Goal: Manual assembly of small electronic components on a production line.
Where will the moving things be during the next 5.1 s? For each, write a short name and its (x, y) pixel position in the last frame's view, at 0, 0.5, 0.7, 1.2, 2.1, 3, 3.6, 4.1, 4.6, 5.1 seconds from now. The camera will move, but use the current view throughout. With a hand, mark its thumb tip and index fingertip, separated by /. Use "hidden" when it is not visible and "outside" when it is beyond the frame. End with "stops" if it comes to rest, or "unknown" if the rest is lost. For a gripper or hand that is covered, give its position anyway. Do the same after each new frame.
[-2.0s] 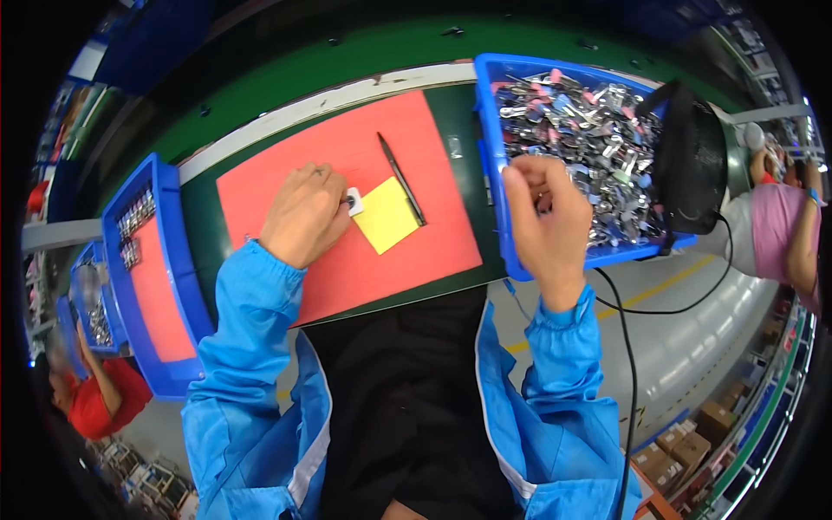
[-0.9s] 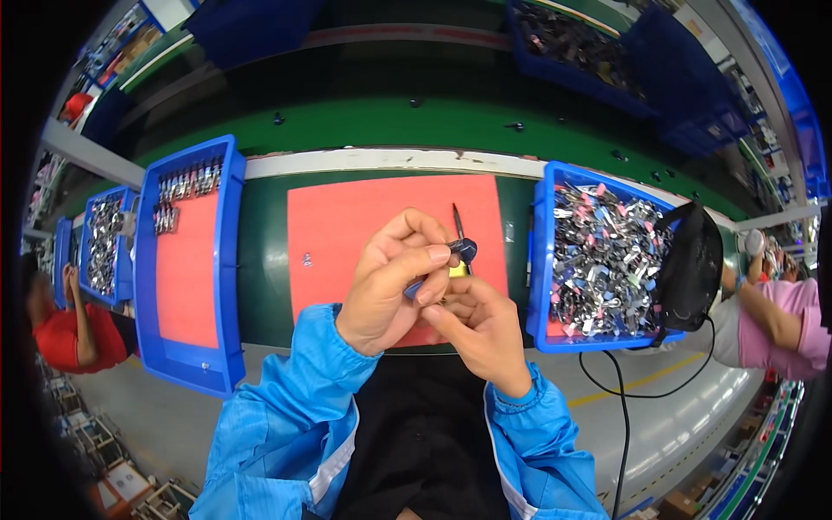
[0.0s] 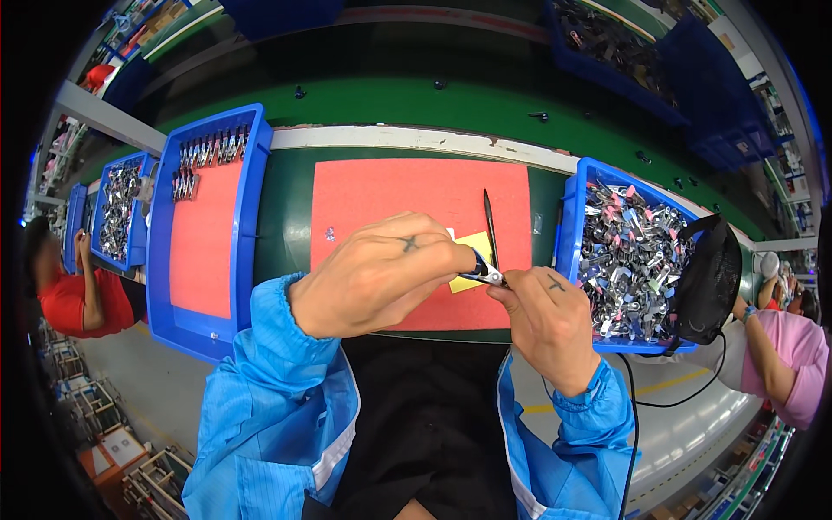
small black round-headed component: (476, 266) (484, 271) (485, 278) (495, 281) (403, 255) (201, 179) stops
metal clip with blue tips: (489, 273) (499, 273) (499, 279) (506, 288) (401, 268) (201, 184) stops
small black round-headed component: (439, 83) (439, 83) (439, 83) (439, 83) (439, 83) (439, 83) (436, 149) (431, 224) (424, 242) (422, 237)
left hand: (444, 275)/(464, 259) (455, 284)/(465, 260) (458, 292)/(466, 272) (473, 295)/(480, 278) (410, 295)/(387, 262) (210, 187)/(200, 194) (396, 86)/(396, 69) (441, 209)/(443, 203) (422, 244)/(422, 233) (429, 242)/(428, 233)
right hand: (494, 291)/(508, 284) (507, 294)/(519, 278) (511, 299)/(522, 284) (502, 301)/(515, 274) (418, 267)/(397, 235) (431, 268)/(424, 257) (454, 298)/(447, 288) (501, 294)/(493, 285) (502, 295)/(493, 285) (621, 286)/(622, 274)

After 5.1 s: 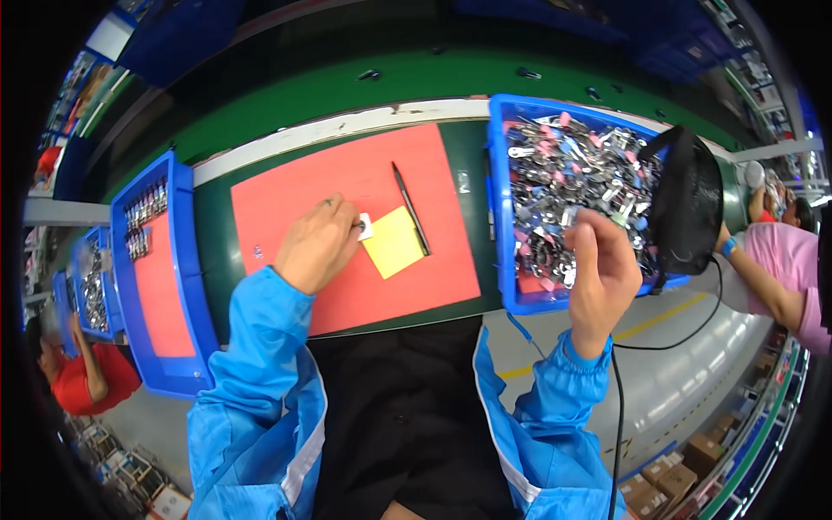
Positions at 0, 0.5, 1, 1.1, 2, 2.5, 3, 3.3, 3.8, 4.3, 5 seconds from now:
small black round-headed component: (360, 226) (362, 226) (392, 228) (404, 223) (368, 262) (380, 266) (362, 264) (232, 274) (159, 221) (152, 231) (152, 231)
metal clip with pink tips: hidden (552, 214) (488, 266) (398, 278) (389, 275) (393, 273) (355, 276) (219, 283) (158, 226) (152, 238) (152, 238)
small black round-headed component: (372, 75) (372, 75) (372, 75) (372, 75) (372, 75) (372, 75) (372, 75) (372, 75) (372, 75) (372, 75) (355, 221)
left hand: (355, 232)/(352, 223) (347, 225)/(343, 218) (378, 247)/(374, 235) (372, 243)/(368, 229) (359, 277)/(341, 241) (371, 284)/(374, 250) (355, 312)/(335, 268) (245, 288)/(226, 274) (171, 231)/(163, 239) (290, 111)/(286, 101) (355, 224)/(359, 215)
right hand: (573, 233)/(572, 218) (550, 221)/(555, 203) (511, 263)/(511, 258) (427, 280)/(427, 272) (433, 282)/(442, 274) (433, 285)/(437, 265) (363, 287)/(373, 255) (324, 296)/(326, 272) (360, 293)/(362, 285) (380, 303)/(383, 296) (430, 290)/(428, 287)

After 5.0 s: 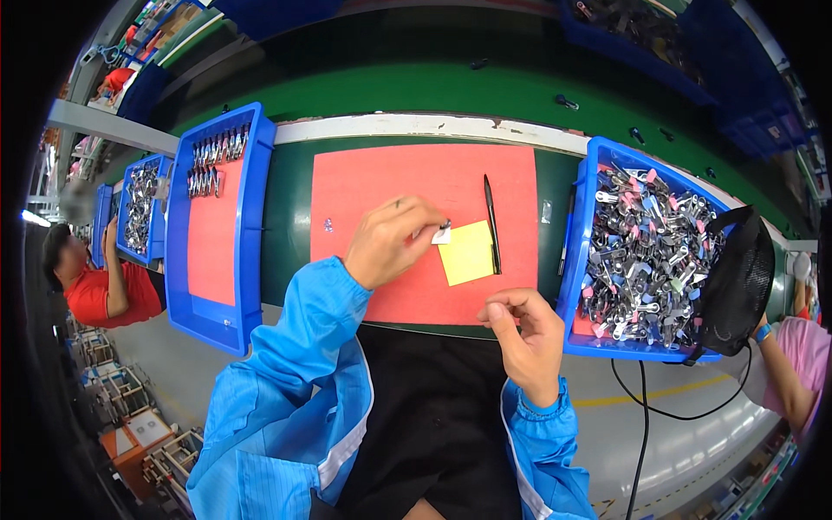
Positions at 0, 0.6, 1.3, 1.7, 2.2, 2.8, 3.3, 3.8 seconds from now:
small black round-headed component: (443, 224) (439, 227) (447, 220) (498, 210) (462, 226) (482, 256) (452, 238) (467, 267)
metal clip with blue tips: hidden hidden (659, 226) (437, 260) (494, 252) (492, 269) (473, 254) (475, 278)
left hand: (433, 224)/(439, 216) (426, 229)/(425, 220) (434, 227)/(434, 212) (453, 219)/(455, 199) (424, 242)/(419, 218) (435, 268)/(444, 244) (442, 258)/(445, 236) (449, 278)/(460, 261)
right hand: (492, 307)/(490, 303) (645, 257)/(647, 258) (660, 228)/(671, 228) (453, 280)/(456, 267) (501, 279)/(518, 272) (502, 291)/(517, 280) (488, 279)/(512, 260) (471, 289)/(491, 264)

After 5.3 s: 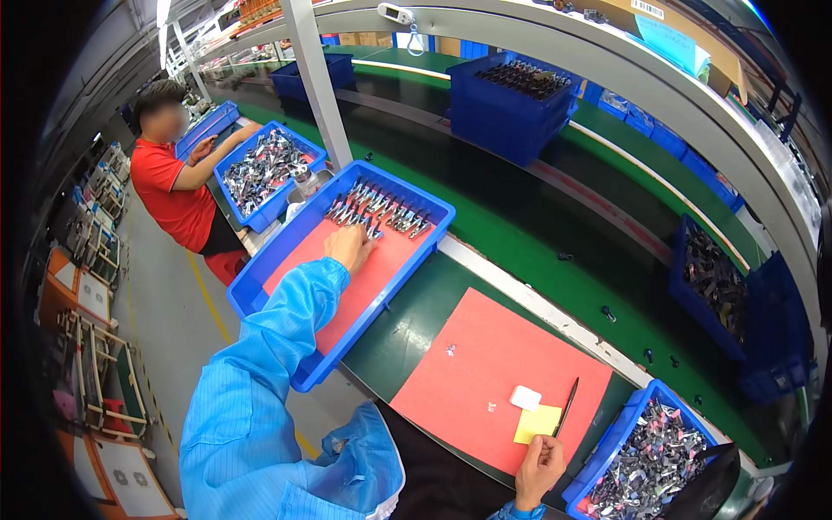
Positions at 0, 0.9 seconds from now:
left hand: (374, 245)/(362, 245) (363, 239)/(353, 227)

